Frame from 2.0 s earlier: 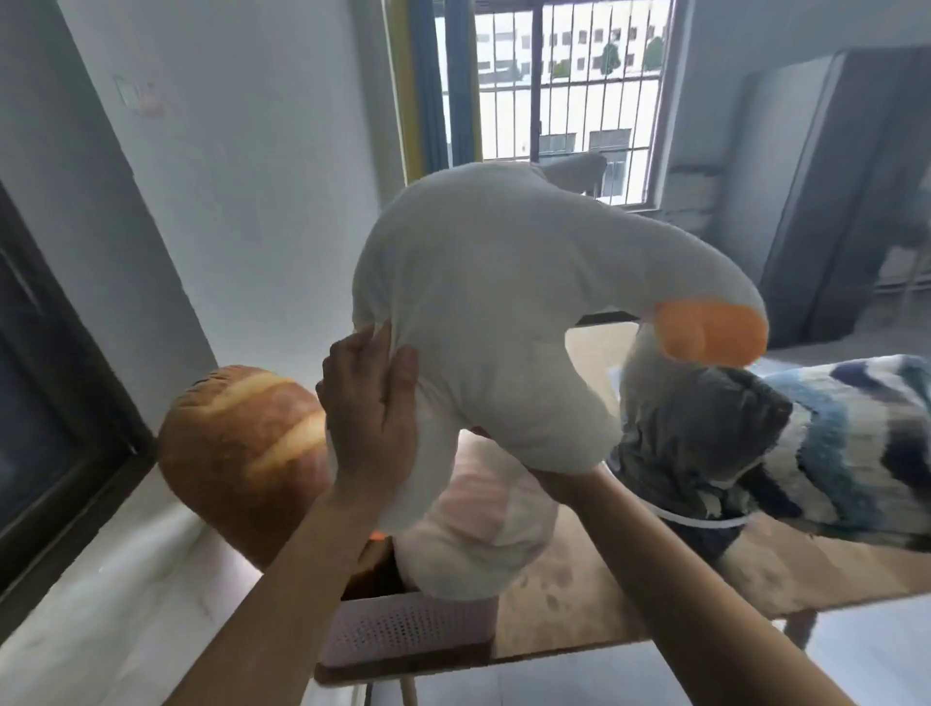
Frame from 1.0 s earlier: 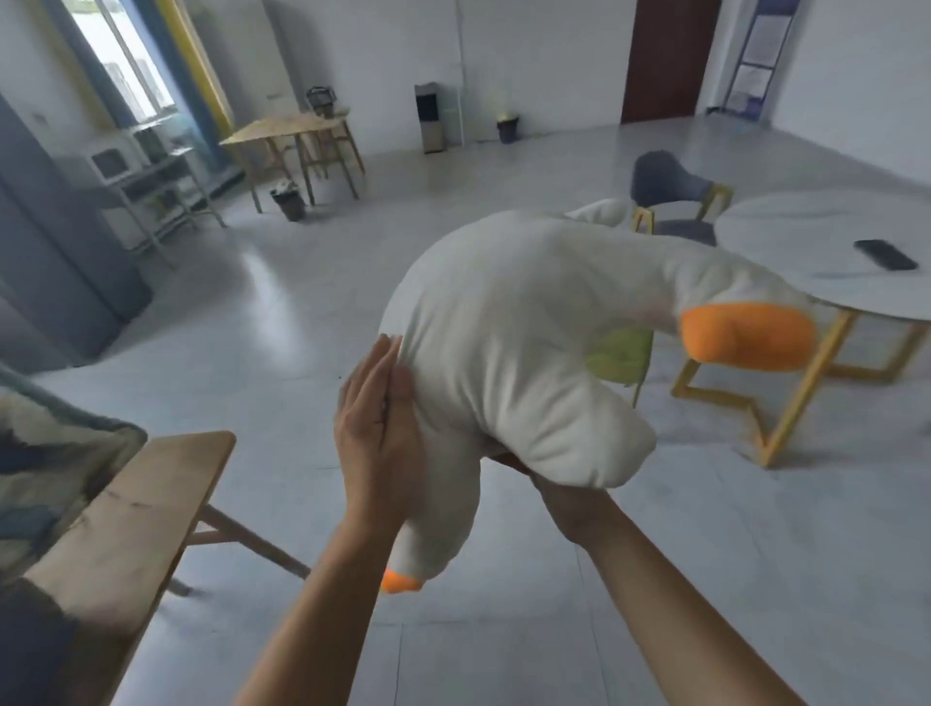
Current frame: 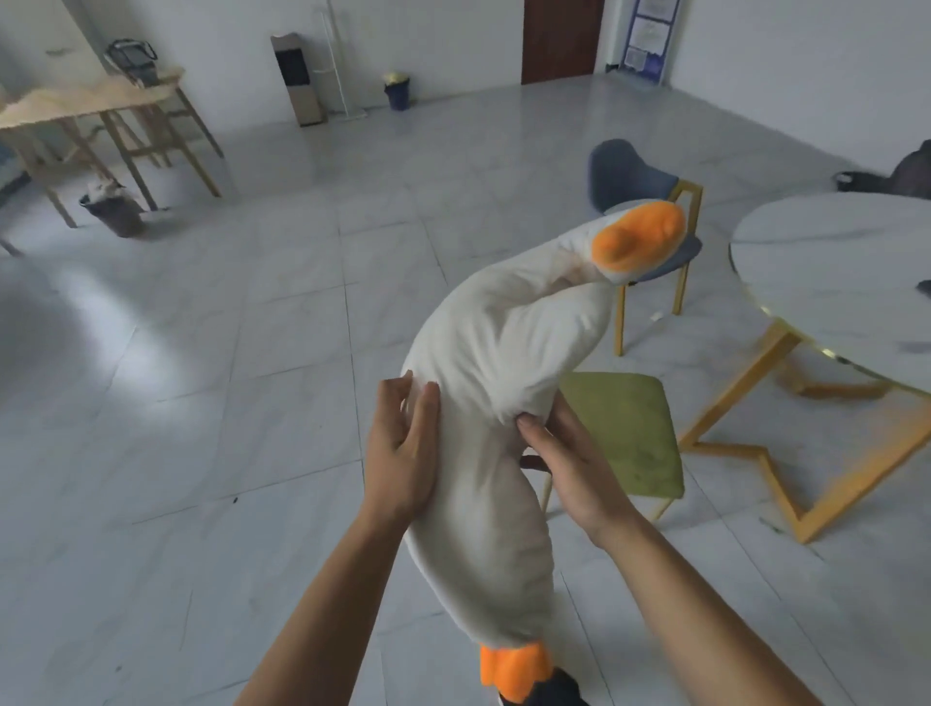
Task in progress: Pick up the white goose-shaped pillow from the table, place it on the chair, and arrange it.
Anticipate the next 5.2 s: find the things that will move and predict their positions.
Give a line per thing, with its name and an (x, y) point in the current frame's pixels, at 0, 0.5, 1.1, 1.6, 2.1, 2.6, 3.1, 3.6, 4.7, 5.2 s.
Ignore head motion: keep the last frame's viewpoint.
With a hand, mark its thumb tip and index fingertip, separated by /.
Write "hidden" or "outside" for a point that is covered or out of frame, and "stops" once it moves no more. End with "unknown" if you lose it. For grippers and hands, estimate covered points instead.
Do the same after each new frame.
white goose-shaped pillow: (477, 400) (433, 223) (535, 137) (632, 122) (647, 136) (642, 202) (633, 210) stops
left hand: (433, 385)/(430, 393) (401, 175)/(400, 189) (508, 91)/(502, 108) (612, 79)/(613, 85) (647, 69)/(640, 114) (624, 192)/(624, 199) (627, 190)/(610, 197) (619, 188)/(614, 190) (617, 166)/(619, 170) (636, 191)/(639, 185)
right hand: (523, 417)/(521, 372) (447, 191)/(454, 177) (531, 105)/(541, 101) (642, 99)/(638, 99) (657, 125)/(660, 113) (633, 215)/(631, 209) (645, 211)/(653, 218) (642, 210)/(652, 224) (649, 216)/(649, 223) (655, 203)/(666, 205)

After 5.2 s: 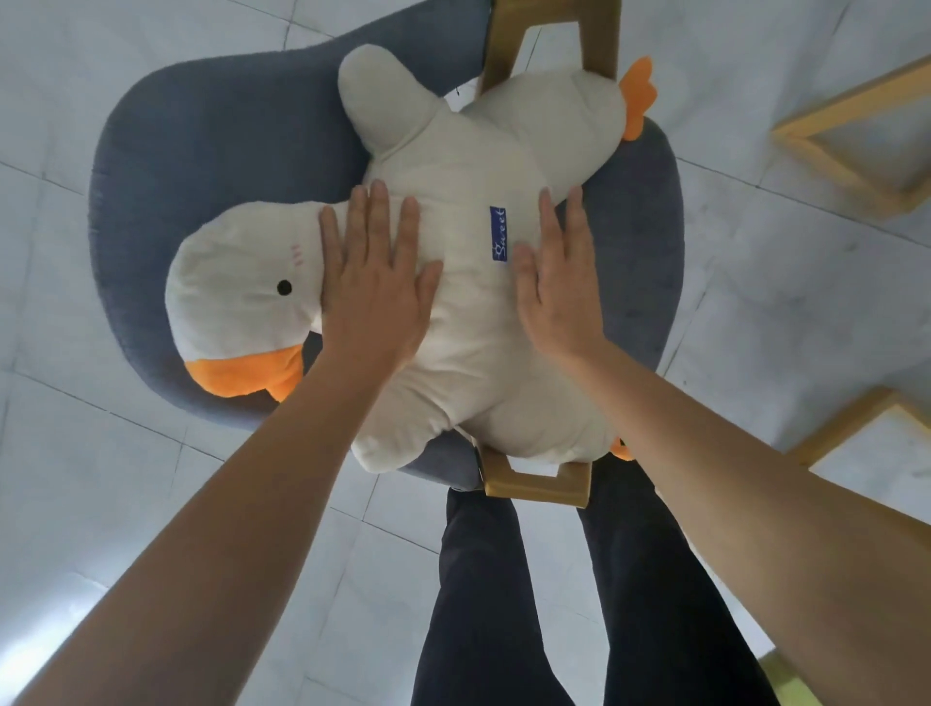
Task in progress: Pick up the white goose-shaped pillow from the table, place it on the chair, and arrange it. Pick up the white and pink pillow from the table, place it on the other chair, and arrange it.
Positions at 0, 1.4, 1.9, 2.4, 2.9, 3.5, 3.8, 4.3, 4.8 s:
white goose-shaped pillow: (451, 269) (442, 259) (444, 272) (442, 270) (452, 299) (452, 299) (452, 299) hidden hidden
left hand: (433, 257)/(401, 196) (479, 270)/(464, 213) (428, 440)/(411, 385) (426, 428)/(411, 379) (364, 475)/(365, 420) unknown
right hand: (524, 243)/(549, 194) (523, 260)/(531, 218) (510, 433)/(540, 350) (519, 426)/(557, 358) (562, 491)/(570, 438) unknown

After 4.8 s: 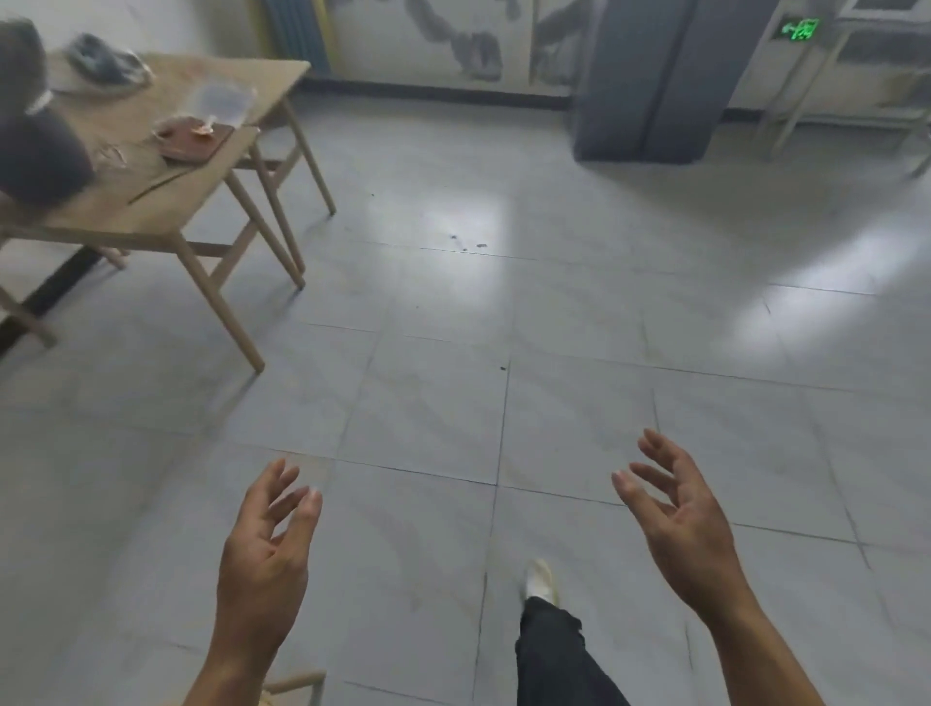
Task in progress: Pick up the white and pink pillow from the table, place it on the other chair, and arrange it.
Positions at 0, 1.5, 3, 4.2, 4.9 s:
left hand: (307, 494)/(287, 455) outside outside outside outside
right hand: (620, 477)/(645, 431) outside outside outside outside

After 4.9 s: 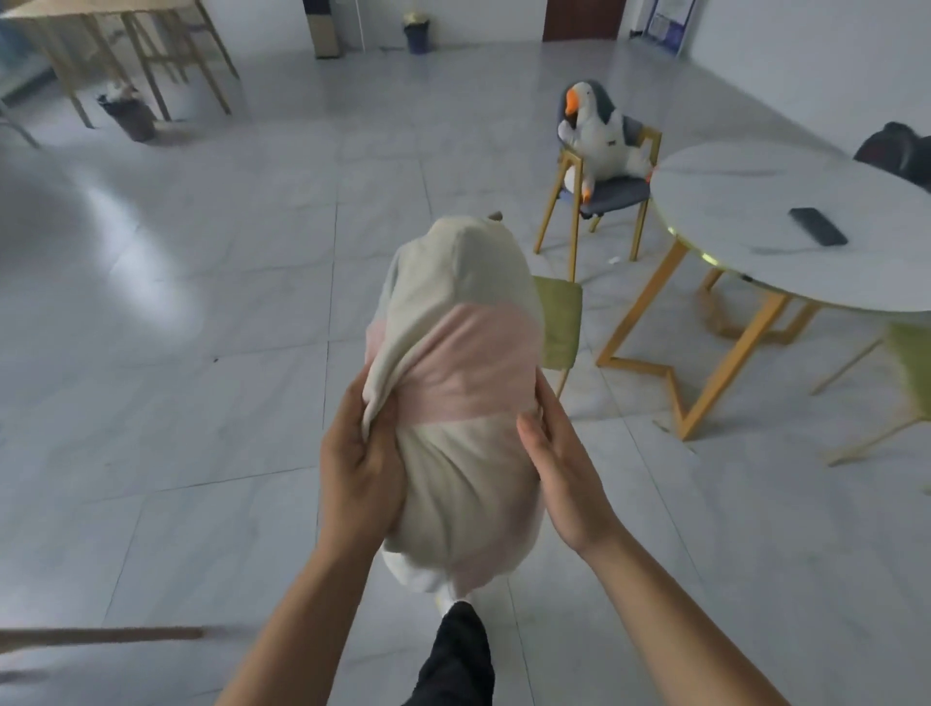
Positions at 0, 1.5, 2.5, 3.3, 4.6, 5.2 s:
white and pink pillow: (458, 408) (509, 251) (502, 243) (498, 262) stops
left hand: (383, 399)/(395, 364) (495, 248)/(480, 256) (506, 257)/(514, 249) (517, 260)/(515, 254) (509, 274)/(504, 275) (437, 169)/(424, 163)
right hand: (519, 409)/(529, 363) (525, 273)/(534, 286) (528, 257)/(536, 257) (520, 288)/(528, 293) (516, 287)/(518, 301) (561, 163)/(567, 164)

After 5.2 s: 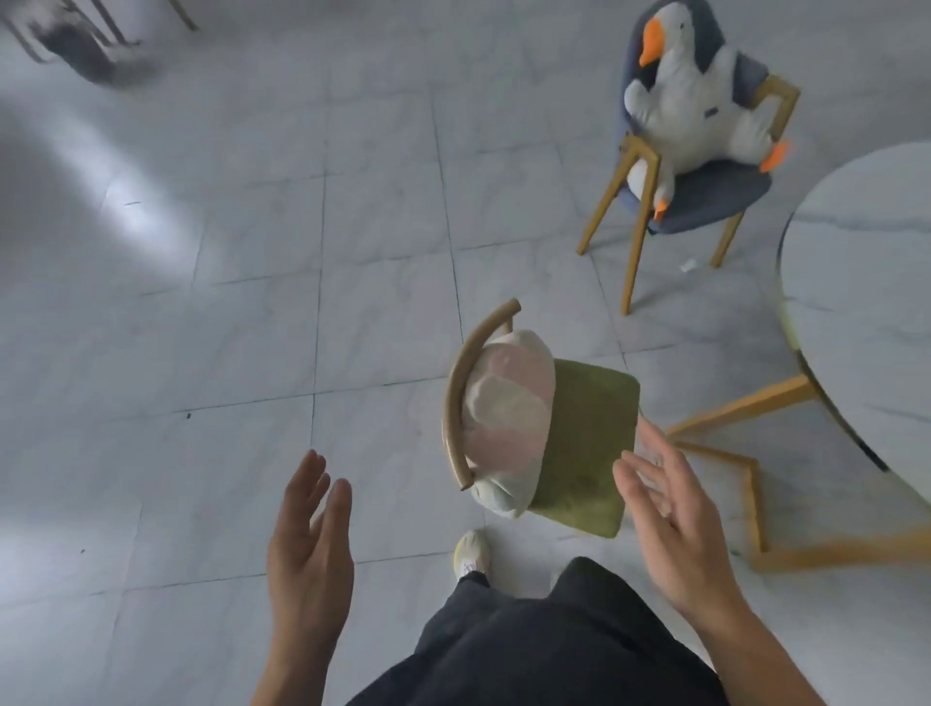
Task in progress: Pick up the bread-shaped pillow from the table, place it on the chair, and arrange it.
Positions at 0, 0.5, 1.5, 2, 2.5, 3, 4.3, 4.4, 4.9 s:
left hand: (342, 486)/(322, 449) outside unknown
right hand: (622, 465)/(634, 420) (632, 653)/(594, 577) unknown

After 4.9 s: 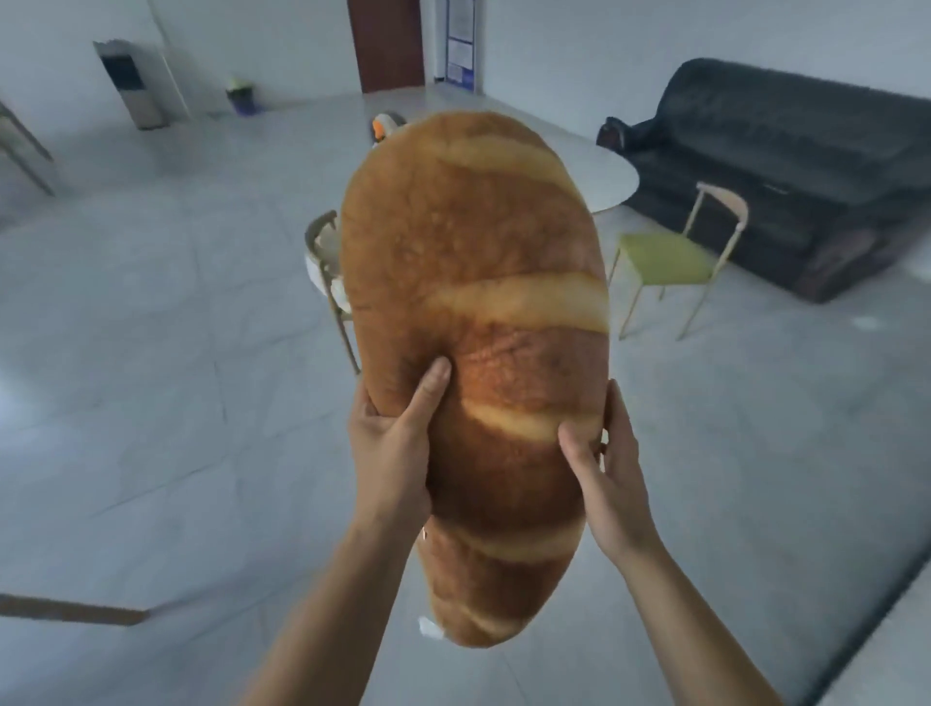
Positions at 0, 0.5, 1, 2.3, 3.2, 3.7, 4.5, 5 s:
bread-shaped pillow: (480, 364) (630, 216) (749, 127) (695, 197) (693, 234) stops
left hand: (450, 362)/(419, 343) (613, 203)/(594, 202) (735, 108)/(717, 114) (681, 167)/(665, 193) (690, 206)/(683, 204) (702, 225)/(663, 229) (698, 227)/(663, 233) (674, 227)/(664, 226)
right hand: (561, 420)/(595, 372) (672, 251)/(711, 241) (775, 163)/(804, 163) (703, 177)/(726, 183) (708, 223)/(723, 226) (682, 202)/(688, 194) (664, 211)/(664, 208) (681, 211)/(681, 205)

